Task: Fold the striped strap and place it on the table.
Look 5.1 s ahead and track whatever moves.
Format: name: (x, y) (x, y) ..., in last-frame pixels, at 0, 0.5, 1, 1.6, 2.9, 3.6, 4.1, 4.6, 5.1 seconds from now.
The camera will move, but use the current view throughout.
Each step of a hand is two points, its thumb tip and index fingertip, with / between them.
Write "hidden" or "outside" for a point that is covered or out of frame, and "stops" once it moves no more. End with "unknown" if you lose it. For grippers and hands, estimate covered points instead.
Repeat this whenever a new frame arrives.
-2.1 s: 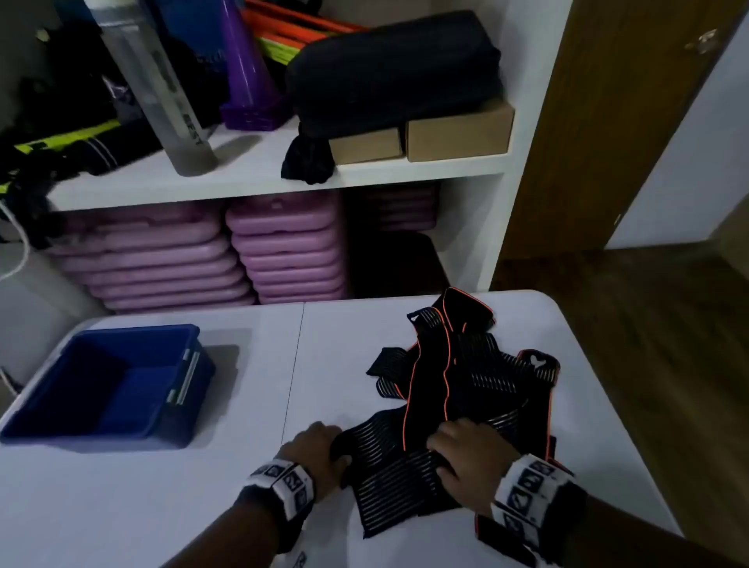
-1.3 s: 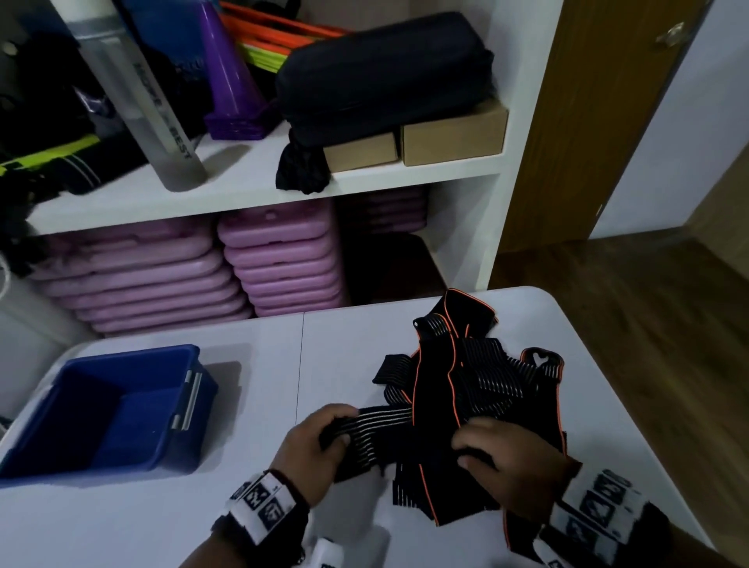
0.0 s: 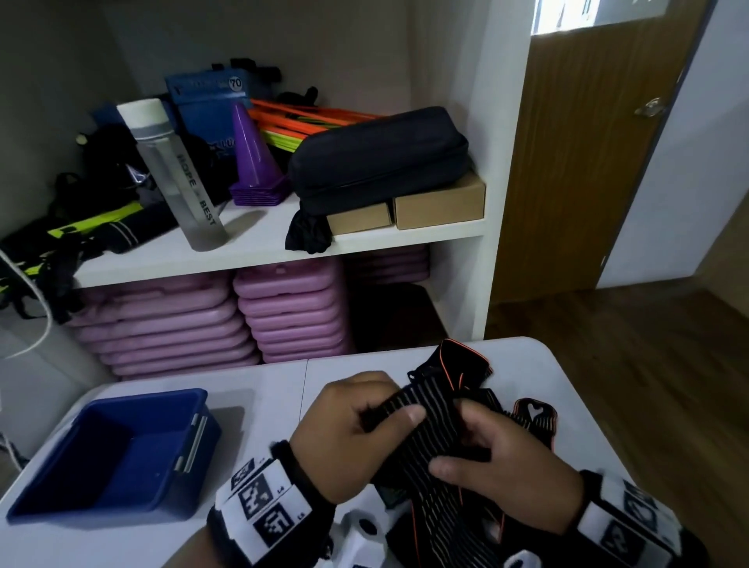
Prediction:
black strap with white stripes: (428, 451) (410, 424) (430, 402) (410, 323) (456, 435) (239, 486) (108, 489) (35, 541) (0, 490)
left hand: (420, 404)/(400, 431) (370, 360)/(379, 336) (348, 426)/(366, 429) (287, 432)/(356, 421) (391, 465)/(379, 384) (214, 442)/(213, 371) (51, 434)/(78, 399) outside (13, 396)/(35, 377)
right hand: (428, 462)/(417, 415) (427, 414)/(419, 422) (416, 332)/(420, 340) (475, 278)/(438, 287) (470, 384)/(446, 369) (245, 402)/(253, 388) (141, 415)/(161, 407) (98, 402)/(142, 396) (15, 418)/(49, 418)

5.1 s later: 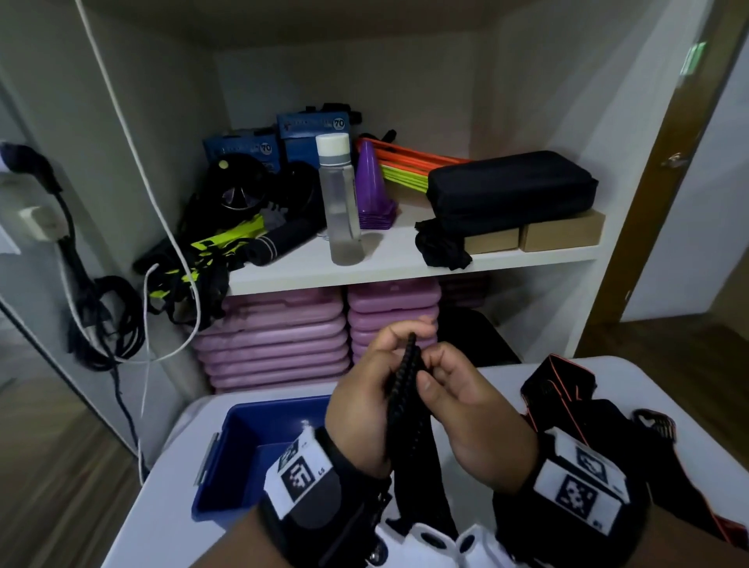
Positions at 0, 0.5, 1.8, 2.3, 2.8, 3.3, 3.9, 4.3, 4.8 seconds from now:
black strap with white stripes: (411, 433) (399, 398) (452, 397) (519, 407) (513, 411) (467, 463) (473, 495) stops
left hand: (406, 357)/(435, 340) (429, 386)/(427, 356) (474, 444)/(425, 329) (499, 474)/(488, 449) (427, 491)/(439, 485) (394, 402)/(406, 396) (447, 468)/(433, 438) (443, 459)/(436, 444) (436, 439)/(420, 420)
right hand: (412, 374)/(409, 380) (424, 364)/(396, 350) (435, 400)/(430, 385) (532, 332)/(522, 323) (559, 369)/(533, 358) (532, 535)/(521, 532) outside outside (463, 442)/(464, 427)

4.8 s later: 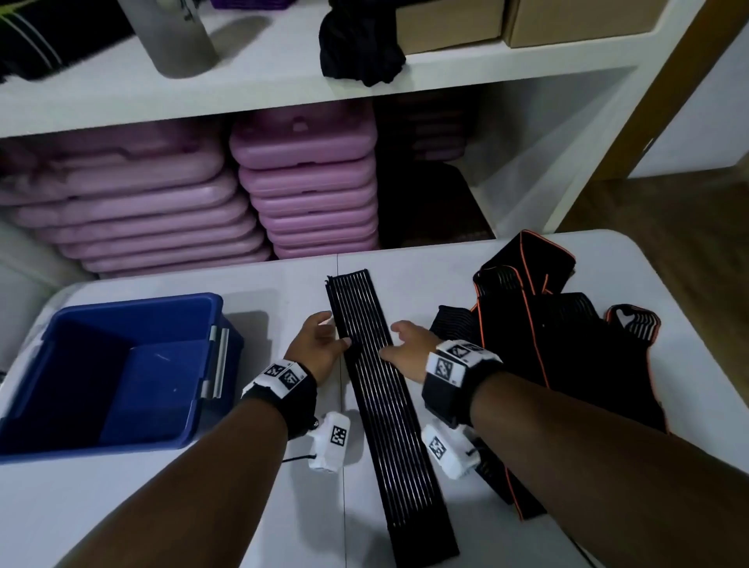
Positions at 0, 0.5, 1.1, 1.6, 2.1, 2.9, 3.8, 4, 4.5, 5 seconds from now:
black strap with white stripes: (386, 412) (385, 410) (382, 404) (385, 409) (381, 393) (379, 390) (377, 397) (376, 394) (388, 429) (392, 437)
left hand: (350, 342)/(334, 318) (346, 350)/(340, 327) (413, 531)/(397, 444) outside/(413, 529) (417, 521)/(407, 485) (406, 546)/(395, 488) (380, 470)/(385, 446) (404, 496)/(388, 470) (414, 534)/(403, 486) (398, 506)/(394, 464)
right hand: (378, 350)/(389, 326) (375, 356)/(381, 329) (451, 526)/(427, 482) (443, 546)/(421, 494) (428, 498)/(419, 479) (438, 506)/(418, 465) (409, 461)/(399, 431) (405, 494)/(403, 449) (426, 532)/(414, 504) (417, 505)/(405, 466)

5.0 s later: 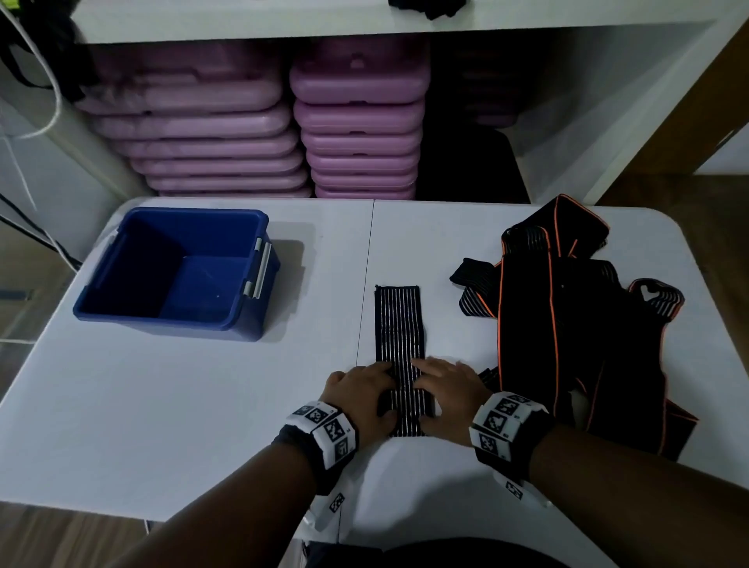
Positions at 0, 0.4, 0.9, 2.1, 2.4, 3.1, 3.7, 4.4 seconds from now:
black strap with white stripes: (401, 360) (401, 360) (401, 383) (405, 392) (409, 384) (403, 387) (223, 283) (130, 345)
blue plastic bin: (180, 272) (180, 272) (180, 272) (180, 272) (180, 272) (180, 272) (186, 270) (213, 251)
left hand: (398, 413)/(400, 382) (396, 437)/(397, 383) (401, 432)/(402, 404) (401, 413)/(402, 391) (399, 388)/(396, 382) (396, 418)/(395, 373) (135, 299)/(129, 277) (127, 292)/(99, 237)
right hand: (415, 416)/(409, 387) (416, 438)/(412, 386) (417, 436)/(418, 425) (418, 421)/(412, 388) (415, 395)/(417, 369) (396, 371)/(410, 362) (206, 278)/(207, 257) (113, 342)/(111, 316)

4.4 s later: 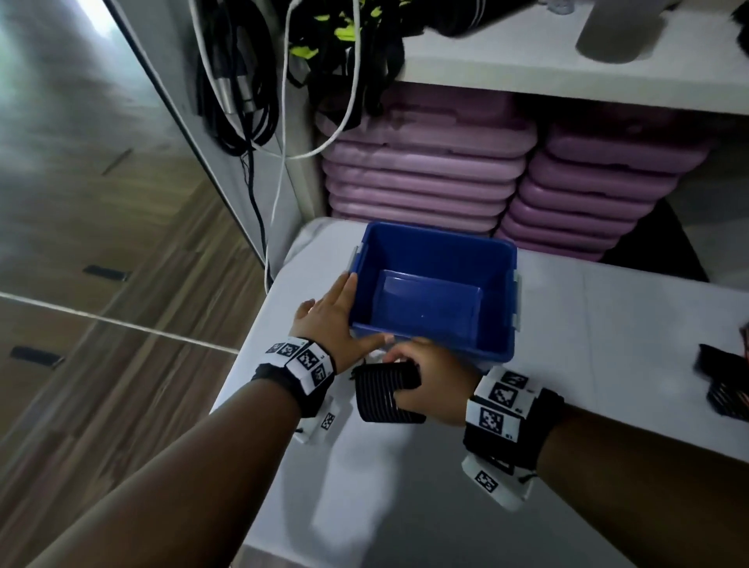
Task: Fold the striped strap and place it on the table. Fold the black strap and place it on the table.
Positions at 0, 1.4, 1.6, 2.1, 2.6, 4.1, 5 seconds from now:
black strap with white stripes: (385, 392) (379, 353) (396, 362) stops
blue plastic bin: (434, 293) (438, 275) stops
left hand: (387, 334)/(352, 269) (393, 314)/(361, 253) (425, 338)/(408, 274) (748, 498)/(714, 462) outside outside outside
right hand: (396, 393)/(383, 361) (407, 417)/(393, 390) (491, 420)/(478, 399) outside outside outside outside

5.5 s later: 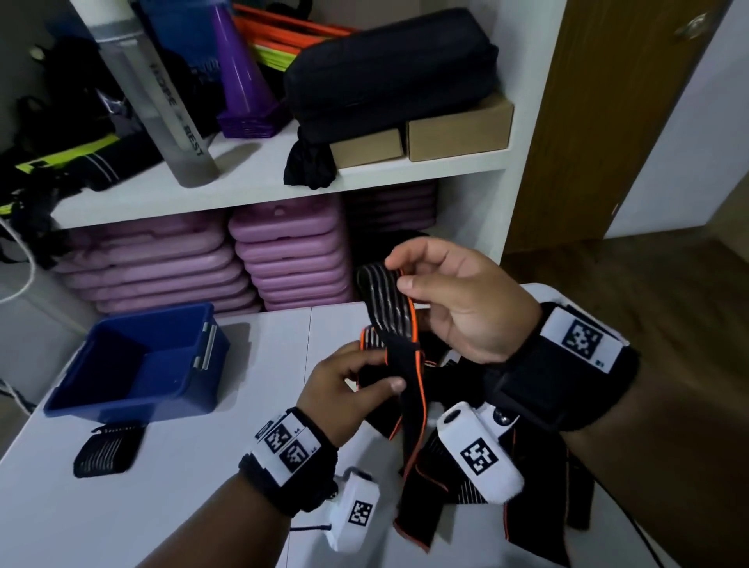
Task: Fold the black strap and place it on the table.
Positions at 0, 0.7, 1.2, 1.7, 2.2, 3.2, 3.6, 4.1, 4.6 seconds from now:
black strap with orange edges: (406, 392) (394, 395) (387, 397) (401, 377) (414, 359) (394, 402) (406, 395) (397, 419) (392, 408)
left hand: (401, 382)/(397, 367) (375, 364)/(375, 337) (372, 363)/(376, 332) (384, 363)/(369, 287) (388, 434)/(386, 413) (360, 351)/(384, 345) (382, 358)/(379, 333) (389, 367)/(344, 315) (387, 356)/(351, 347)
right hand: (398, 285)/(389, 267) (411, 362)/(399, 352) (404, 398)/(384, 385) (403, 344)/(385, 333) (461, 243)/(452, 242) (415, 389)/(397, 349) (416, 349)/(395, 336) (406, 355)/(386, 339) (432, 344)/(395, 334)

